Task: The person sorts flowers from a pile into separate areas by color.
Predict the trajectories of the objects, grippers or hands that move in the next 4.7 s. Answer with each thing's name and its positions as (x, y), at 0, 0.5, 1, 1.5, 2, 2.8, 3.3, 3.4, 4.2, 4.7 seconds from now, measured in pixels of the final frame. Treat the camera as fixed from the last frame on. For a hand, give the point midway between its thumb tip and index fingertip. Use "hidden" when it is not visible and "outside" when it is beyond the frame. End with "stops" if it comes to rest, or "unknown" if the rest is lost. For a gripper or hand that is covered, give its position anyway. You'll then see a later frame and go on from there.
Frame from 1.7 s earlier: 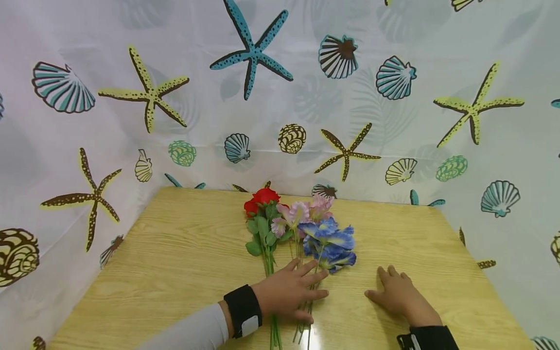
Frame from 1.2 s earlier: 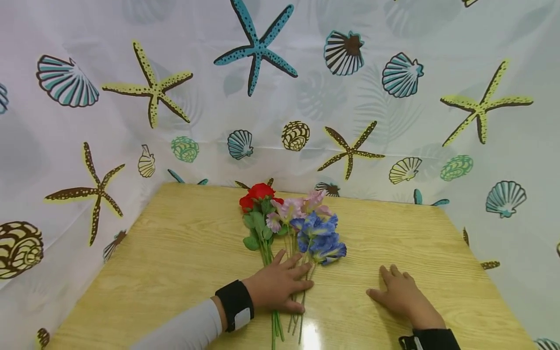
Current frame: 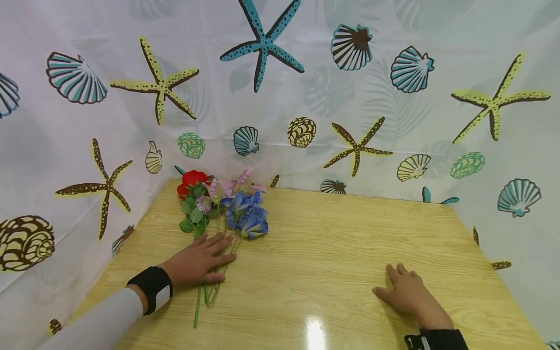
pile of mixed artificial flowers: (219, 212) (196, 207) stops
blue artificial flower: (241, 205) (214, 199) (217, 201) (217, 201) (216, 196) (247, 190) (282, 201) (290, 203) (328, 237) (356, 234)
pink artificial flower: (217, 194) (191, 188) (197, 187) stops
blue artificial flower: (252, 225) (226, 215) (232, 220) stops
left hand: (235, 261) (213, 252) (218, 247) (207, 239) (205, 240) (250, 239) (280, 258) (285, 262) (315, 294) (296, 285)

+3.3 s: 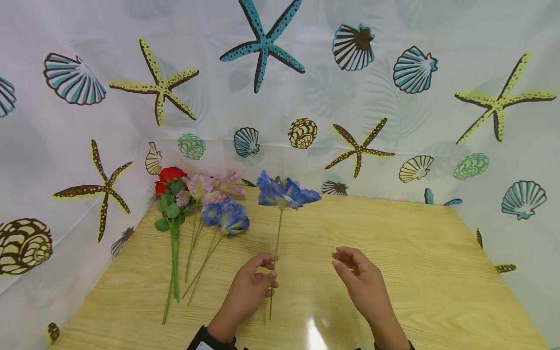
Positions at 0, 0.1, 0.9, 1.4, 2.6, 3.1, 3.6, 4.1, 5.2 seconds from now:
blue artificial flower: (283, 203) (291, 205) (330, 240) (358, 237) (441, 232) (443, 238) stops
pink artificial flower: (198, 189) (198, 189) (198, 189) (198, 189) (198, 189) (198, 189) (198, 189) (197, 190) (272, 193)
left hand: (280, 260) (286, 265) (316, 297) (297, 288) (200, 250) (197, 242) (190, 249) (194, 248) (272, 266)
right hand: (333, 251) (327, 249) (320, 254) (351, 247) (446, 248) (450, 253) (446, 248) (443, 247) (372, 235)

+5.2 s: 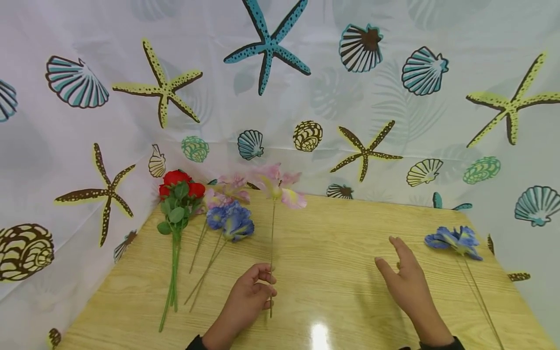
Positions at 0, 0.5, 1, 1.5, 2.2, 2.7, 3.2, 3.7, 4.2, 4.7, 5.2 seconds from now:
pink artificial flower: (277, 197) (331, 216) (349, 228) (390, 227) (426, 223) (411, 232) (412, 237) stops
red artificial rose: hidden hidden hidden hidden hidden (180, 211) (179, 211) (175, 212) (181, 206) (210, 206) (236, 203)
left hand: (276, 272) (313, 297) (321, 302) (269, 261) (199, 242) (190, 244) (183, 246) (173, 244) (172, 242) (210, 249) (241, 253)
right hand: (379, 241) (329, 251) (331, 256) (372, 256) (421, 252) (418, 253) (419, 257) (435, 260) (439, 272) (425, 268) (390, 263)

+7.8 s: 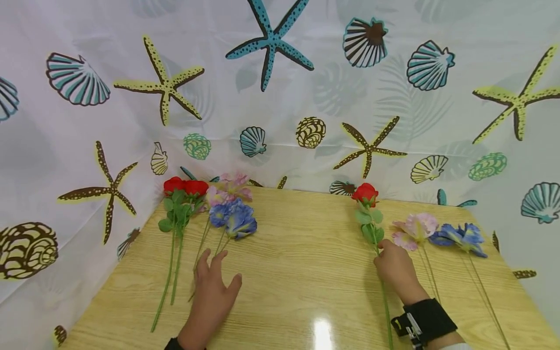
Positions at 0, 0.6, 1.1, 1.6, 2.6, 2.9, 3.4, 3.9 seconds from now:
blue artificial flower: (221, 215) (221, 215) (221, 215) (222, 215) (214, 202) (221, 197) (290, 218) (323, 233)
left hand: (238, 259) (198, 250) (221, 260) (215, 264) (207, 257) (217, 253) (280, 286) (313, 311)
right hand: (376, 249) (381, 249) (418, 239) (433, 247) (434, 251) (414, 248) (358, 258) (317, 268)

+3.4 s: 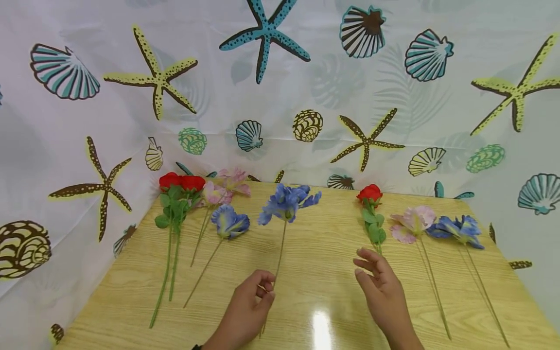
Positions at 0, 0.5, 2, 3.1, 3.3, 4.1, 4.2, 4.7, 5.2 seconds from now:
blue artificial flower: (287, 213) (319, 228) (477, 210) (481, 232) stops
pink artificial flower: (220, 191) (220, 191) (220, 191) (220, 191) (220, 191) (220, 188) (219, 188) (216, 184) (230, 180)
left hand: (278, 281) (311, 305) (215, 264) (201, 255) (205, 250) (195, 244) (195, 243) (202, 238) (231, 243)
right hand: (355, 253) (314, 263) (457, 236) (486, 260) (496, 256) (503, 258) (498, 258) (459, 249) (394, 237)

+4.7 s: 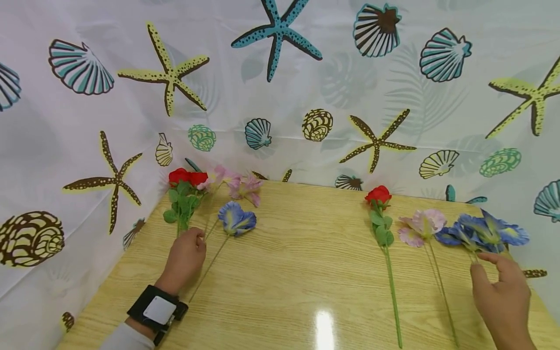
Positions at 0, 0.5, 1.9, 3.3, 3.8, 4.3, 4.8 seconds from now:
pink artificial flower: (225, 182) (239, 178) (348, 222) (438, 224) stops
blue artificial flower: (235, 224) (235, 224) (235, 224) (235, 224) (235, 224) (230, 222) (235, 208)
left hand: (210, 235) (239, 240) (312, 290) (224, 254) (217, 255) (213, 256) (228, 246)
right hand: (471, 254) (403, 241) (332, 251) (440, 246) (453, 240) (520, 248) (473, 248)

